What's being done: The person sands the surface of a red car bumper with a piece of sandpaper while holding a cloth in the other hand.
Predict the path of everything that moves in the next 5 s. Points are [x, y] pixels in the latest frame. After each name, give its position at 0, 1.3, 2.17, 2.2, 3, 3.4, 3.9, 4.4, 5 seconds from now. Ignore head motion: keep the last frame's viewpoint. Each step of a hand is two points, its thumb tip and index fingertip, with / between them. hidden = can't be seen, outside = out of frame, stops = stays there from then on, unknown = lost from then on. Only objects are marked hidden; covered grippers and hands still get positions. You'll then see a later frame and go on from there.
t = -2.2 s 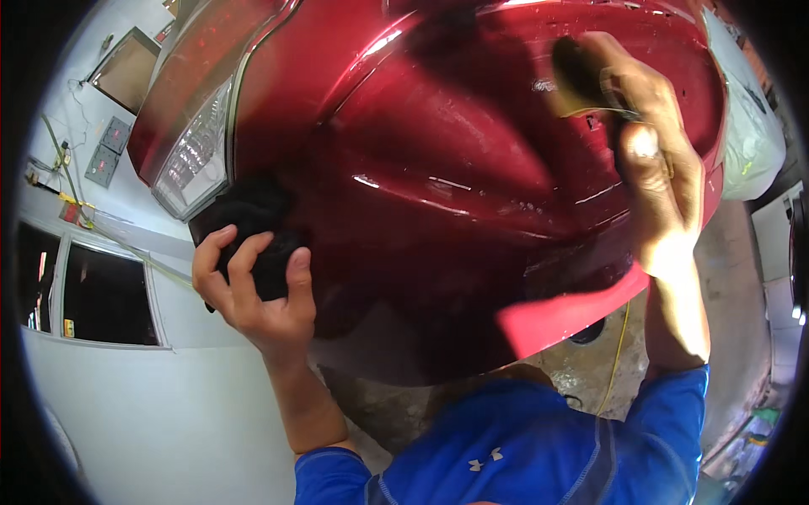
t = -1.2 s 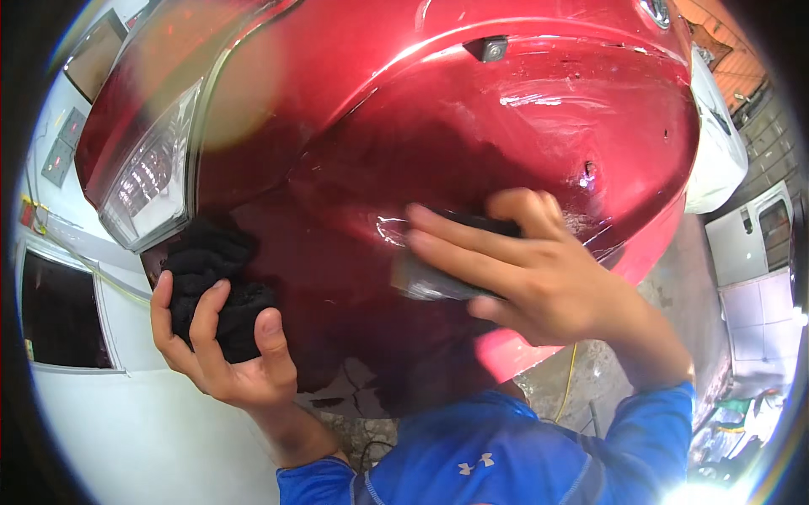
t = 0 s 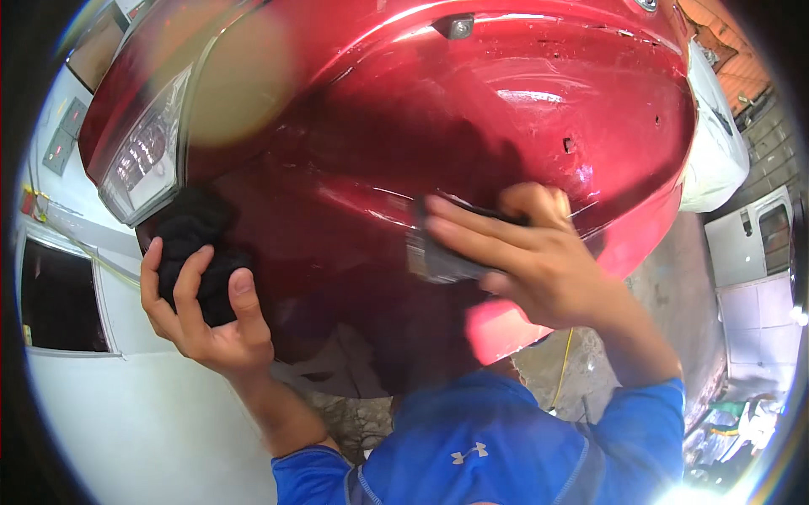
dark gray cloth: [198, 250] [419, 193] [274, 230] [279, 230] [272, 225] [275, 224] [275, 224] [279, 225] [336, 209]
folded dark sandpaper with yellow backing: [455, 246] [510, 243] [651, 246] [668, 232] [546, 222] [563, 211] [534, 218] [526, 229] [635, 205]
left hand: [234, 263]/[206, 247] [421, 263]/[444, 214] [319, 288]/[281, 206] [321, 289]/[284, 206] [314, 280]/[276, 202] [315, 278]/[278, 200] [312, 273]/[272, 199] [313, 271]/[272, 200] [343, 254]/[314, 190]
right hand: [471, 286]/[433, 224] [553, 267]/[567, 227] [622, 255]/[637, 214] [649, 246]/[666, 211] [594, 231]/[604, 201] [577, 248]/[590, 209] [566, 248]/[570, 215] [590, 238]/[597, 213] [571, 242]/[577, 202]

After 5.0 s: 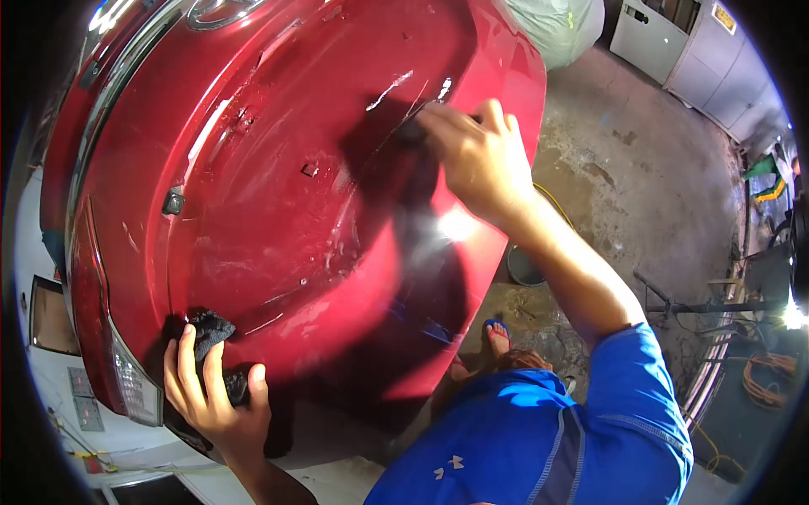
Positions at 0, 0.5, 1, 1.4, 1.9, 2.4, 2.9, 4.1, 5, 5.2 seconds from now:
folded dark sandpaper with yellow backing: [427, 129] [391, 163] [450, 100] [519, 196] [534, 237] [373, 220] [427, 185] [464, 91] [554, 185] [548, 100]
left hand: [251, 369]/[209, 347] [254, 362]/[210, 344] [225, 344]/[200, 341] [347, 294]/[322, 235] [441, 172]/[435, 115] [365, 341]/[342, 295] [390, 378]/[328, 348] [297, 401]/[274, 380] [454, 166]/[437, 111] [420, 239]/[411, 176]
right hand: [401, 217]/[373, 186] [438, 159]/[410, 128] [441, 153]/[425, 124] [524, 210]/[502, 204] [554, 254]/[528, 221] [412, 259]/[390, 215] [472, 207]/[458, 162] [455, 127]/[433, 90] [576, 187]/[550, 146] [545, 110]/[544, 69]

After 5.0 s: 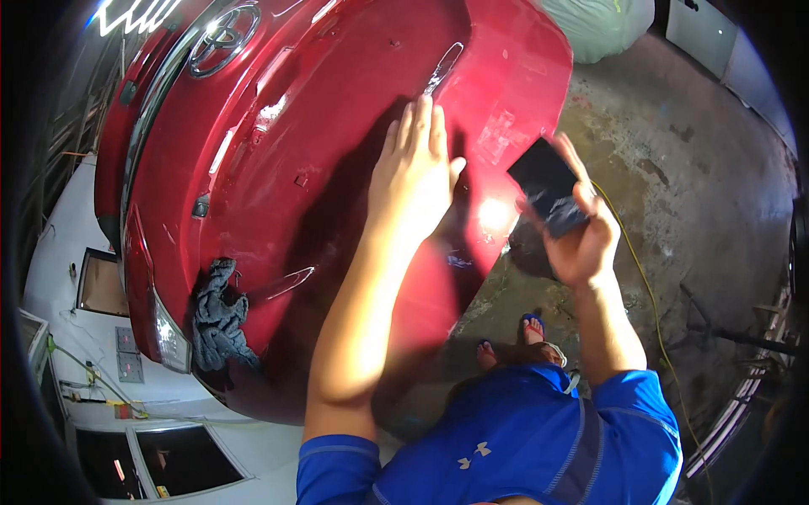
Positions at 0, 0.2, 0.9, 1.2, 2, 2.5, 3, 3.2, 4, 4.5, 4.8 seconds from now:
dark gray cloth: [220, 318] [220, 318] [220, 308] [223, 307] [398, 114] [312, 152] [208, 299] [210, 307] [200, 335] [228, 278] [228, 278]
folded dark sandpaper with yellow backing: [551, 187] [543, 93] [344, 253] [368, 193] [446, 176] [442, 88] [415, 135] [351, 235] [369, 206] [471, 219] [467, 226]
left hand: [454, 165]/[431, 112] [418, 234]/[404, 176] [242, 348]/[207, 328] [242, 326]/[202, 301] [413, 131]/[392, 115] [324, 176]/[301, 160] [226, 314]/[199, 303] [226, 318]/[201, 307] [233, 335]/[200, 328] [339, 296]/[346, 256] [329, 309]/[308, 286]
right hand: [570, 190]/[555, 144] [536, 105]/[541, 59] [355, 271]/[354, 217] [362, 250]/[376, 194] [430, 200]/[448, 149] [433, 120]/[442, 75] [417, 190]/[394, 160] [378, 268]/[347, 230] [401, 221]/[380, 176] [473, 230]/[478, 213] [469, 231]/[471, 209]

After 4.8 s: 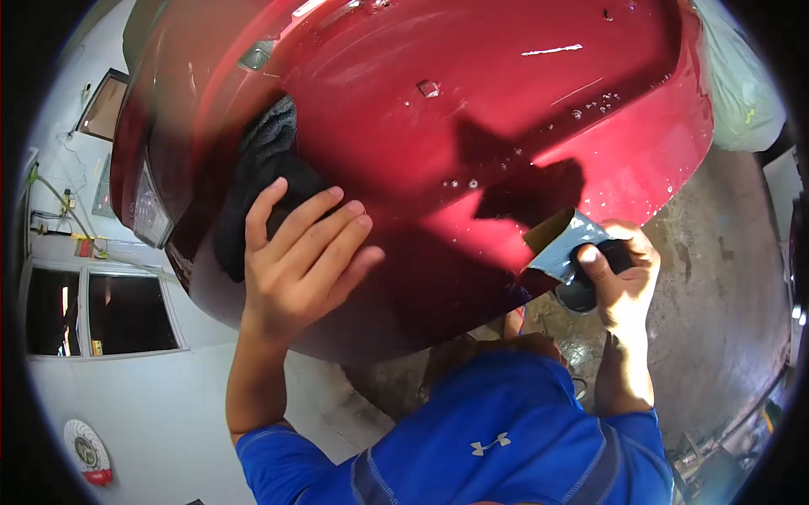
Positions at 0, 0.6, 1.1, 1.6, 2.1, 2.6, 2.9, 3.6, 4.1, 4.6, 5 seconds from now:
dark gray cloth: [263, 177] [263, 177] [206, 210] [209, 200] [214, 204] [210, 229] [210, 229] [210, 229] [210, 229] [228, 212] [217, 223]
folded dark sandpaper with yellow backing: [571, 249] [398, 263] [380, 209] [450, 213] [393, 213] [407, 216] [624, 234] [566, 266] [598, 275] [363, 245] [362, 315]
left hand: [378, 259]/[366, 221] [364, 259]/[349, 253] [286, 225]/[247, 192] [258, 211]/[234, 180] [257, 214]/[234, 182] [281, 207]/[266, 175] [414, 240]/[429, 187] [452, 228]/[471, 180] [307, 268]/[282, 229] [274, 239]/[240, 193] [290, 240]/[266, 197]
right hand: [573, 258]/[583, 234] [405, 310]/[361, 282] [413, 245]/[373, 194] [471, 244]/[418, 205] [443, 249]/[391, 210] [454, 242]/[408, 202] [634, 261]/[612, 215] [567, 288]/[579, 259] [598, 288]/[612, 271] [394, 259]/[380, 201] [393, 333]/[366, 268]

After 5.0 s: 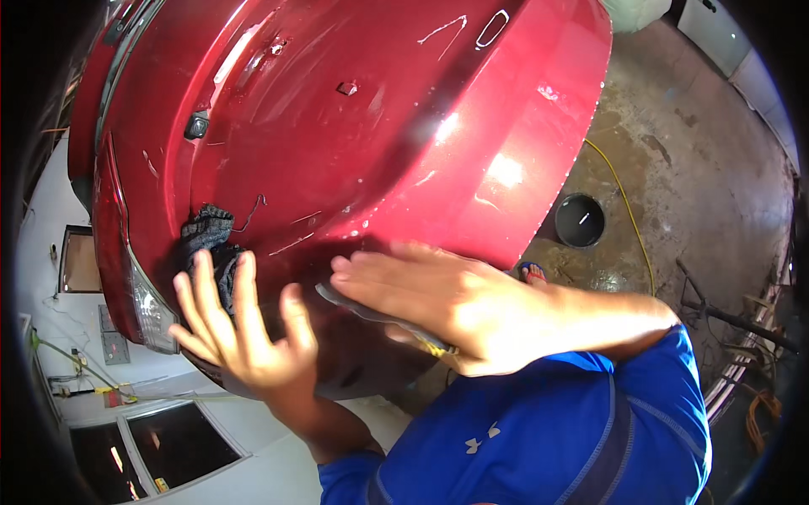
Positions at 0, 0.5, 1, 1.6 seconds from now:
folded dark sandpaper with yellow backing: [379, 313] [493, 96] [476, 154] [487, 270]
left hand: [287, 283]/[250, 250] [406, 264]/[394, 233] [284, 290]/[261, 266] [373, 244]/[347, 206]
right hand: [416, 318]/[361, 267] [497, 120]/[472, 67] [469, 166]/[437, 133] [489, 271]/[450, 256]

